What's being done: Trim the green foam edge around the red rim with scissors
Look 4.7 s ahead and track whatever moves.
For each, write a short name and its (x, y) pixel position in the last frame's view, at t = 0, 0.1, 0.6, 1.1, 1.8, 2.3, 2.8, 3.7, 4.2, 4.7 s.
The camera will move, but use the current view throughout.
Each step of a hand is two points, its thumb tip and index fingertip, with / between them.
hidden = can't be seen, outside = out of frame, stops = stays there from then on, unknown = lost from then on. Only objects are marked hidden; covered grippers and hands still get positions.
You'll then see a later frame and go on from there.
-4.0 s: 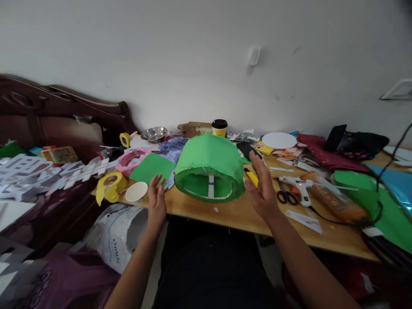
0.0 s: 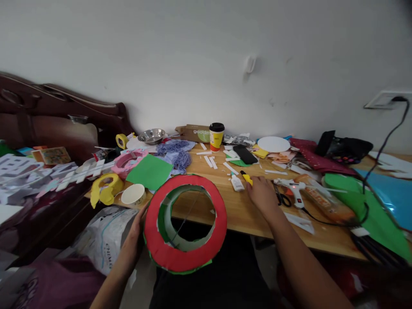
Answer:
green foam ring with red rim: (185, 224) (186, 223) (187, 213) (188, 206) (198, 219) stops
black-handled scissors: (283, 197) (283, 197) (283, 197) (271, 205) (257, 203) (243, 200) (238, 193) (237, 190) (235, 188) (233, 186)
left hand: (138, 221)/(149, 204) (136, 230)/(145, 205) (198, 281)/(198, 242) (212, 245)/(209, 220) (214, 269)/(213, 239) (210, 268)/(210, 240) (212, 273)/(213, 242) (209, 269)/(210, 240) (204, 265)/(208, 239) (204, 265)/(207, 238)
right hand: (245, 183)/(247, 182) (243, 182)/(245, 182) (274, 209)/(267, 207) (273, 212)/(281, 216) (262, 209)/(262, 202) (245, 204)/(253, 206) (244, 197)/(250, 200) (243, 194)/(247, 197) (241, 191)/(244, 193) (237, 189)/(240, 190)

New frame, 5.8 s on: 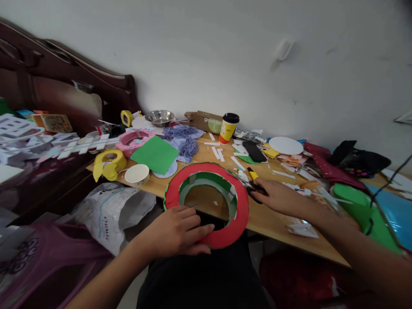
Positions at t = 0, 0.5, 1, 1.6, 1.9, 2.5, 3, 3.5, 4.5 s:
black-handled scissors: (250, 186) (249, 184) (247, 184) (246, 182) (246, 181) (245, 180) (244, 178) (243, 176) (246, 180)
left hand: (210, 251)/(214, 229) (210, 251)/(214, 229) (209, 249)/(214, 228) (207, 248)/(211, 229) (207, 250)/(211, 230) (205, 252)/(211, 232) (204, 250)/(211, 231) (206, 254)/(211, 234) (239, 243)/(231, 209)
right hand: (251, 192)/(254, 192) (249, 189)/(254, 192) (249, 188)/(252, 191) (249, 186)/(252, 190) (249, 187)/(252, 189) (247, 185)/(251, 188) (247, 183)/(251, 188) (245, 181)/(248, 184) (247, 184)/(253, 188)

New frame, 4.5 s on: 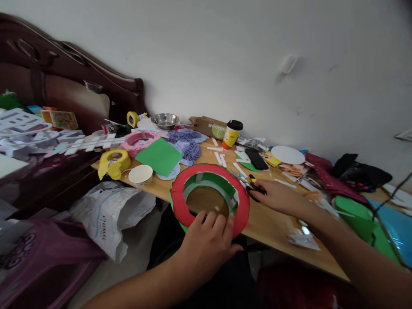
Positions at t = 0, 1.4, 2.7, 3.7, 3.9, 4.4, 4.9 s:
green foam ring with red rim: (209, 203) (214, 205) (211, 204) (215, 207) stops
left hand: (240, 249)/(234, 214) (237, 254)/(233, 226) (224, 249)/(225, 227) (219, 256)/(223, 234) (216, 256)/(221, 235) (214, 260)/(221, 238) (214, 259)/(222, 238)

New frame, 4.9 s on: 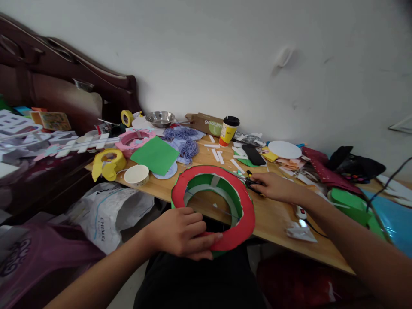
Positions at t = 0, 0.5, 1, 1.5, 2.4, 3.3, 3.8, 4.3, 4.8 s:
black-handled scissors: (248, 180) (244, 178) (244, 177) (242, 176) (239, 172) (237, 170) (231, 167) (227, 165) (224, 165)
right hand: (249, 185)/(250, 188) (247, 182)/(248, 185) (247, 180)/(249, 183) (245, 180)/(245, 179) (240, 176)/(239, 178) (238, 174)/(240, 177) (233, 172)/(235, 174) (230, 170)/(230, 172) (228, 169)/(229, 170)

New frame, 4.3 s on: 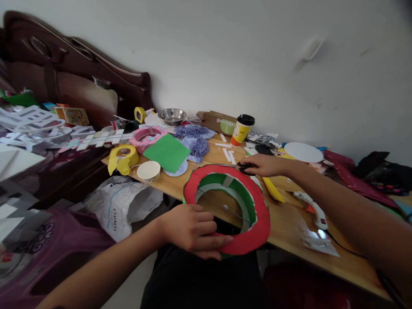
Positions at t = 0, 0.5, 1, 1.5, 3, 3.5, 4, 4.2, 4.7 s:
green foam ring with red rim: (227, 209) (227, 209) (227, 211) (228, 210) (220, 203) (218, 199) stops
black-handled scissors: (240, 166) (237, 165) (232, 162) hidden (248, 167) stops
left hand: (220, 261)/(232, 239) (219, 261)/(230, 238) (217, 261)/(229, 239) (216, 261)/(229, 239) (211, 171)/(210, 160) (211, 167)/(219, 155) (219, 167)/(223, 157) (219, 166)/(225, 154) (219, 165)/(228, 156)
right hand: (244, 171)/(244, 172) (242, 169)/(242, 171) (237, 166)/(237, 167) unknown

